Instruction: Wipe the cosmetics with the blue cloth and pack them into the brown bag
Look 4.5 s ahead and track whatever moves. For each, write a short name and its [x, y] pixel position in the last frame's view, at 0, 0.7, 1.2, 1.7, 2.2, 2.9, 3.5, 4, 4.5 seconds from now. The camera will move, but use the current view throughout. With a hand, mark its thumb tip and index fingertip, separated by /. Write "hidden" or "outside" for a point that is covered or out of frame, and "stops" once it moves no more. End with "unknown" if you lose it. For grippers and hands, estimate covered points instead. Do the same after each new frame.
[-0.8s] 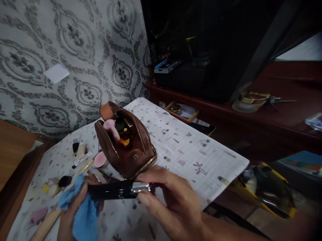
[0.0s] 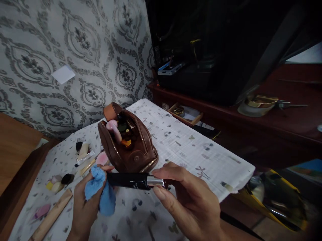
blue cloth: [102, 190] [109, 178] [109, 178] [110, 178] [110, 177] [86, 174] [89, 170] [82, 186] [87, 201]
black tube with silver cap: [133, 181] [118, 128] hidden hidden hidden hidden hidden hidden hidden
beige tube with silver cap: [88, 167] [88, 167] [88, 167] [88, 167] [88, 167] hidden hidden [90, 172] [96, 192]
left hand: [106, 174]/[104, 169] [106, 177]/[113, 156] [106, 174]/[112, 155] [106, 174]/[112, 156] [104, 176]/[113, 155] [85, 175]/[89, 161] [85, 172]/[88, 167] [78, 183]/[81, 172] [89, 197]/[94, 185]
right hand: [155, 187]/[153, 177] [120, 128]/[119, 126] [109, 126]/[107, 127] [110, 124]/[106, 125] [108, 124]/[107, 125] [85, 211]/[99, 207] [101, 195]/[100, 198] [99, 193]/[98, 184] [100, 191]/[98, 190]

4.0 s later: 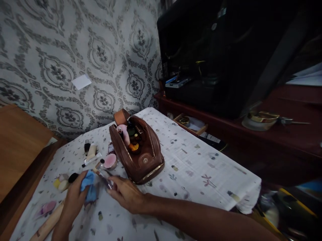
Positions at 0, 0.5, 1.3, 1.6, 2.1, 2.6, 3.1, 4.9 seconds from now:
blue cloth: [89, 185] [95, 201] [85, 198] [82, 198] [81, 199] [77, 203] [76, 202] [100, 205]
beige tube with silver cap: [98, 173] [105, 191] [101, 194] [100, 192] [98, 192] [95, 194] [92, 199] [78, 188]
left hand: [87, 182]/[89, 172] [97, 196]/[101, 186] [85, 187]/[85, 185] [81, 184]/[80, 185] [81, 186]/[79, 186] [79, 189]/[76, 188] [76, 191]/[80, 184] [105, 198]/[102, 192]
right hand: [108, 193]/[106, 184] [109, 190]/[107, 189] [107, 199]/[105, 198] [108, 196]/[107, 194] [106, 195]/[107, 192] [106, 196]/[111, 196] [101, 202]/[108, 207] [101, 197]/[109, 205]

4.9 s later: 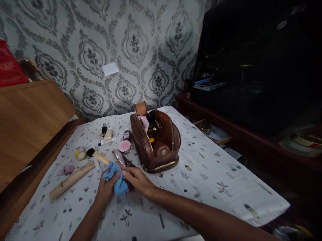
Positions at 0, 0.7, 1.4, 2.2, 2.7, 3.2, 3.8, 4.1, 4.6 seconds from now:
blue cloth: [116, 178] [127, 181] [154, 169] [155, 169] [156, 169] [156, 169] [150, 174] [117, 155] [114, 156]
beige tube with silver cap: [102, 159] [113, 160] [171, 130] hidden hidden hidden hidden hidden hidden
left hand: [122, 174]/[118, 168] [134, 172]/[137, 170] [142, 163]/[155, 153] [145, 163]/[160, 152] [145, 163]/[161, 151] [147, 163]/[161, 150] [141, 169]/[154, 156] [118, 152]/[119, 145] [117, 150]/[116, 148]
right hand: [121, 171]/[124, 181] [141, 172]/[140, 178] [193, 131]/[193, 127] [143, 125]/[142, 124] [147, 126]/[141, 121] [145, 121]/[143, 124] [146, 125]/[143, 128] [147, 124]/[144, 128] [127, 180]/[124, 176]

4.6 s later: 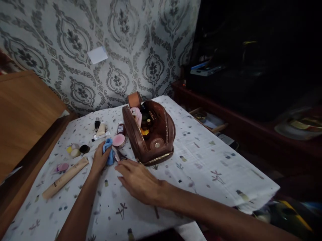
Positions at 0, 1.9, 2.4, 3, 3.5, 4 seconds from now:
blue cloth: [108, 151] [75, 149] [84, 153] [98, 160] [117, 168] [117, 165]
small jar with yellow lid: [70, 149] hidden hidden [100, 145] [124, 161] hidden
metallic rose-gold tube: [119, 156] [112, 167] [117, 162] [116, 169] hidden hidden
left hand: [110, 145]/[110, 143] [80, 141]/[74, 144] unknown
right hand: [119, 176]/[117, 172] [123, 178]/[109, 169] [120, 184]/[116, 170] [118, 182]/[114, 163] [118, 177]/[117, 154] unknown

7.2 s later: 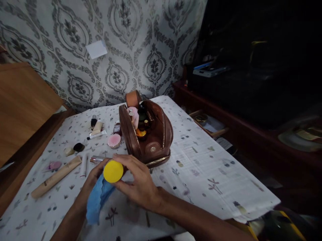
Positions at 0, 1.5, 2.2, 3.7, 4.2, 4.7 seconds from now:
blue cloth: [99, 197] [117, 180] [117, 181] [110, 171] [111, 171] [92, 164]
small jar with yellow lid: [113, 171] hidden hidden hidden hidden [146, 140]
left hand: [115, 174]/[115, 163] [126, 169]/[129, 166] [125, 170]/[130, 167] [120, 162]/[120, 156] [120, 160]/[120, 156] [99, 151]/[100, 146]

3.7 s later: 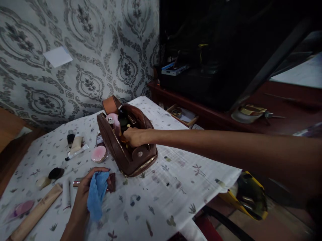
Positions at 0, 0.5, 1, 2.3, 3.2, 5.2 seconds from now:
blue cloth: [98, 193] [99, 192] [74, 191] [103, 159] [97, 186] [91, 187]
round pink jar: [99, 154] [99, 154] [99, 154] hidden [98, 171] [101, 175]
left hand: [108, 178]/[107, 171] [108, 176]/[107, 171] [80, 173]/[80, 166] [105, 155]/[99, 145] [98, 181]/[95, 164] [97, 184]/[94, 168]
right hand: [133, 150]/[129, 144] [132, 148]/[129, 145] [123, 93]/[118, 103] [100, 209]/[96, 206] [100, 165]/[95, 169] unknown

